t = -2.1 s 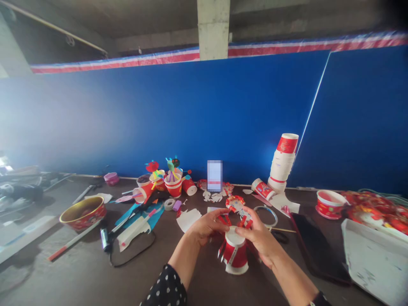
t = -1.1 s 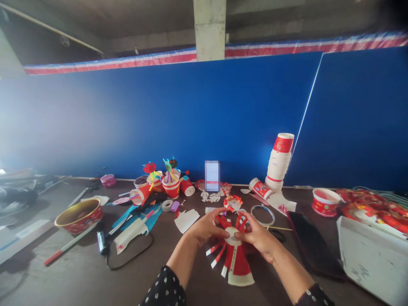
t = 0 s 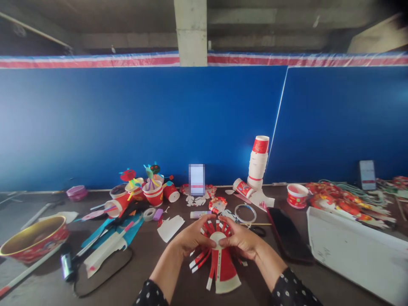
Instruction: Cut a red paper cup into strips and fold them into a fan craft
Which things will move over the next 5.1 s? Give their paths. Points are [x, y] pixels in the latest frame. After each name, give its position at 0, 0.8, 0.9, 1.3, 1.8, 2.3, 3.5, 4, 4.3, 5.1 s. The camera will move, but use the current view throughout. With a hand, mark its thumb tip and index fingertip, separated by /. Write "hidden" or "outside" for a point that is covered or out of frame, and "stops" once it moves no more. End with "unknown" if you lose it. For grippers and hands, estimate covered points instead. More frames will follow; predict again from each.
left hand: [214, 248]/[215, 216] [213, 251]/[218, 218] [213, 252]/[218, 219] [214, 249]/[218, 220] [214, 252]/[221, 218] [215, 250]/[221, 218] [214, 251]/[220, 220] [215, 255]/[220, 222] [215, 256]/[220, 222] [214, 253]/[219, 219]
right hand: [221, 246]/[218, 216] [218, 255]/[215, 218] [218, 255]/[215, 218] [220, 251]/[216, 219] [221, 254]/[214, 220] [220, 250]/[213, 221] [221, 252]/[214, 222] [223, 256]/[214, 224] [222, 255]/[215, 222] [222, 252]/[216, 220]

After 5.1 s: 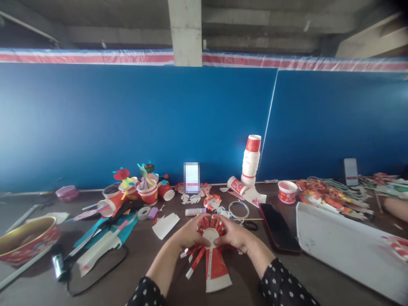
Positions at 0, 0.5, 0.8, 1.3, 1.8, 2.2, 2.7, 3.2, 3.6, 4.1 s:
red paper cup cut into strips: [211, 242] [210, 243] [211, 242] [211, 243] [214, 248] [215, 248] [214, 249] stops
left hand: [208, 247]/[213, 215] [209, 232]/[209, 214] [205, 230]/[206, 212] [206, 226]/[211, 224] [214, 254]/[220, 237] [218, 268]/[220, 237] [225, 283]/[220, 238] [224, 290]/[222, 235] [219, 284]/[218, 235] [221, 280]/[219, 238]
right hand: [215, 246]/[211, 216] [216, 245]/[212, 215] [216, 246]/[212, 214] [216, 244]/[212, 214] [221, 235]/[216, 216] [225, 225]/[222, 212] [219, 238]/[216, 220] [213, 256]/[214, 230] [208, 264]/[214, 231] unknown

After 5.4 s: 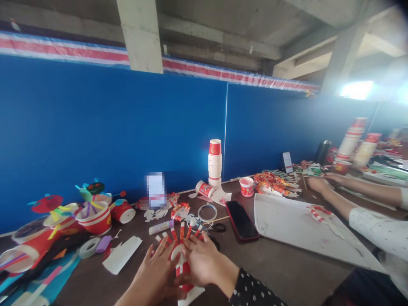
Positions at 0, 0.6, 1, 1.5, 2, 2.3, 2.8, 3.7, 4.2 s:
left hand: [179, 301]/[184, 252] [177, 295]/[185, 253] [174, 289]/[185, 253] [175, 247]/[178, 246] [176, 241]/[177, 247] [176, 241]/[177, 249] [177, 240]/[180, 246] [177, 239]/[179, 243] [174, 243]/[174, 249]
right hand: [179, 279]/[178, 248] [176, 277]/[177, 245] [177, 278]/[176, 245] [174, 279]/[178, 244] [175, 278]/[176, 245] [174, 276]/[177, 243] [175, 269]/[174, 246] [189, 236]/[187, 241] [188, 237]/[187, 241]

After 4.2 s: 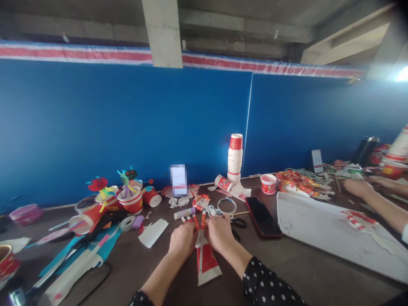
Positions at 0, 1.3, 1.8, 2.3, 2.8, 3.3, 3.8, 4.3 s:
left hand: [195, 231]/[195, 236] [191, 237]/[193, 238] [192, 235]/[195, 239] [196, 240]/[201, 235] [198, 232]/[201, 226] [201, 237]/[204, 224] [203, 252]/[204, 228] [205, 252]/[203, 228]
right hand: [208, 226]/[207, 231] [208, 234]/[210, 234] [205, 233]/[209, 234] [210, 237]/[209, 234] [207, 235]/[207, 234] [211, 233]/[208, 232] [207, 238]/[207, 231] [206, 238]/[208, 232]

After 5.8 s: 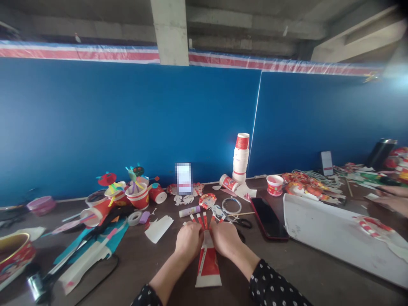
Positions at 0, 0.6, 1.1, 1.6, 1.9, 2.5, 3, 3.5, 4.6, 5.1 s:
red paper cup cut into strips: [207, 242] [207, 242] [208, 227] [207, 223] [206, 224] [202, 220] [205, 213] [211, 211] [204, 217] [203, 216]
left hand: [201, 232]/[201, 236] [202, 231]/[202, 236] [199, 221]/[196, 235] [210, 225]/[206, 232] [209, 225]/[205, 231] [203, 221]/[199, 231] [207, 229]/[210, 225] [201, 220]/[202, 224] stops
right hand: [214, 231]/[212, 228] [212, 231]/[215, 231] [218, 217]/[218, 220] [218, 215]/[218, 218] [216, 217]/[216, 221] [212, 217]/[214, 227] [206, 221]/[209, 222] [212, 213]/[206, 215] [206, 219]/[204, 218] [207, 217]/[206, 215]

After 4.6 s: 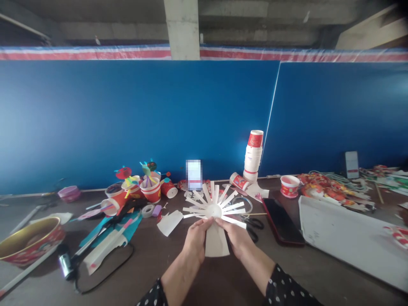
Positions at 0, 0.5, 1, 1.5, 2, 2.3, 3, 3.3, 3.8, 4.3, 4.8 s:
red paper cup cut into strips: [214, 215] [214, 214] [213, 216] [214, 214] [212, 215] [214, 215] [218, 239] [217, 242] stops
left hand: [214, 216]/[213, 221] [214, 215]/[213, 220] [215, 219]/[214, 222] [210, 215]/[214, 216] [209, 213]/[210, 212] [211, 213]/[212, 212] [218, 249]/[224, 249] [211, 258]/[219, 251] [220, 246]/[225, 226] stops
right hand: [216, 217]/[215, 216] [218, 215]/[216, 213] [216, 216]/[214, 216] [219, 214]/[216, 212] [217, 216]/[215, 210] [220, 212]/[216, 209] [236, 201]/[232, 203] unknown

